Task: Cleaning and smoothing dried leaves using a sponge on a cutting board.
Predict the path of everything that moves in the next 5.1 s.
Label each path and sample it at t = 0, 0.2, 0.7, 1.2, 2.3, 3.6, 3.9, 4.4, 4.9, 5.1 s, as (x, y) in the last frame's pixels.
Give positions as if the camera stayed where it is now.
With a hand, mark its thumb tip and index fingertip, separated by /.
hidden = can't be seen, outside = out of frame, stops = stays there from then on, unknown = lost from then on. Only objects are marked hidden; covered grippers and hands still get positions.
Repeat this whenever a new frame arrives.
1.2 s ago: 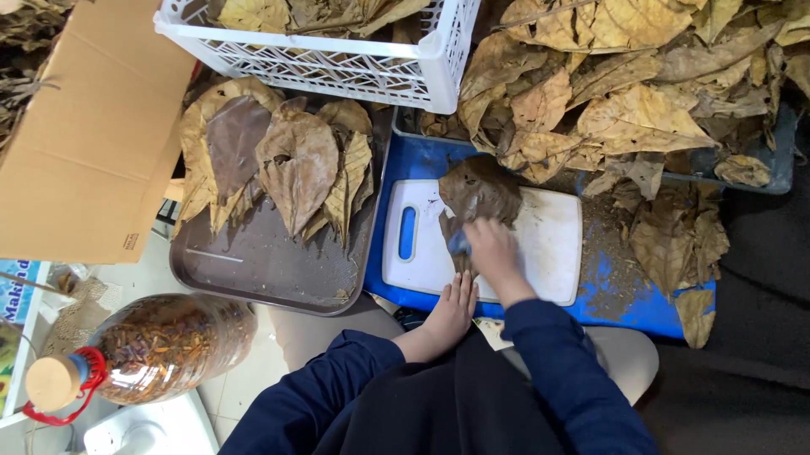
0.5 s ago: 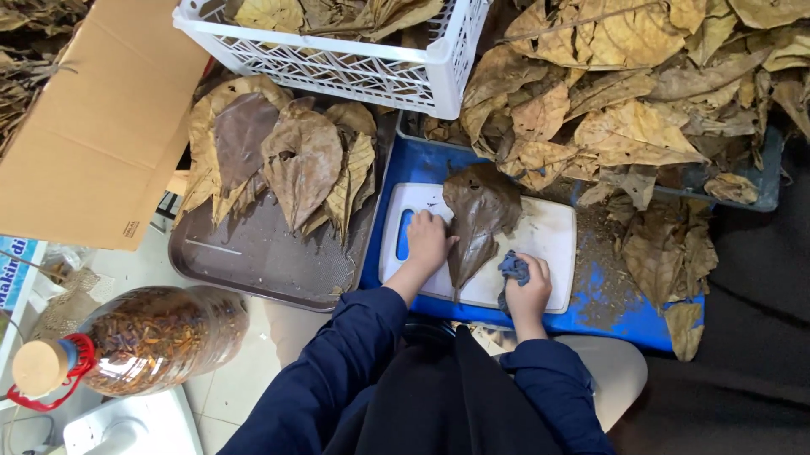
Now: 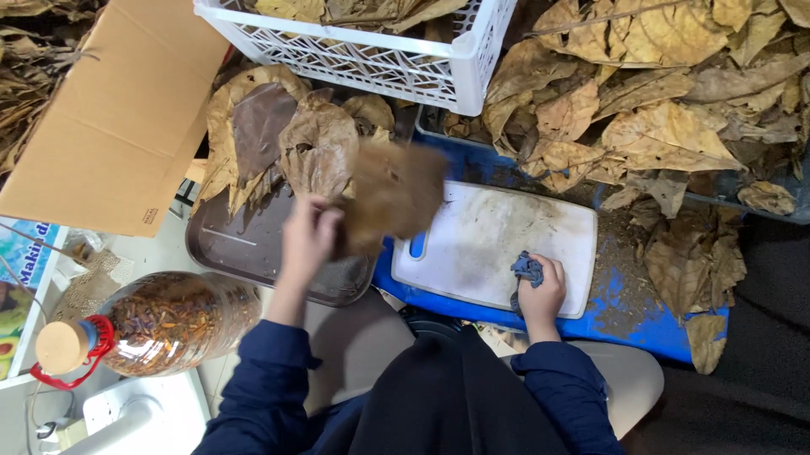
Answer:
blue-grey sponge: (526, 269) (526, 267) (522, 264) (517, 267) (597, 285) (476, 262) (510, 236) (510, 225) (495, 240) (513, 226)
dark brown dried leaf: (390, 192) (327, 141) (321, 155) stops
olive-tan dried leaf with tears: (635, 28) (635, 28) (635, 28) outside (502, 239) (479, 226) stops
left hand: (337, 212)/(329, 202) (294, 179)/(279, 172) (448, 148)/(449, 146) (590, 61)/(598, 38) (457, 273)/(458, 254) (462, 315)/(470, 284) stops
right hand: (529, 270)/(529, 258) (528, 270)/(528, 257) (526, 275)/(526, 255) (522, 275)/(522, 256) (590, 289)/(607, 272) (494, 269)/(482, 249) (516, 246)/(512, 223) (518, 237)/(519, 216) (508, 254)/(506, 228) (518, 235)/(516, 214)

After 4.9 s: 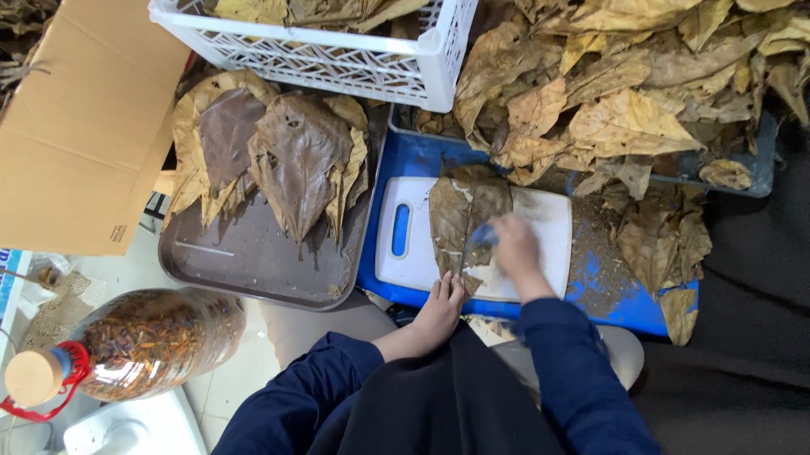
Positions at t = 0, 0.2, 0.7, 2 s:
blue-grey sponge: (482, 235) (499, 219) (500, 223) (450, 235)
right hand: (496, 247)/(493, 223) (504, 229)/(501, 207) (508, 235)/(505, 214) (461, 247)/(446, 223)

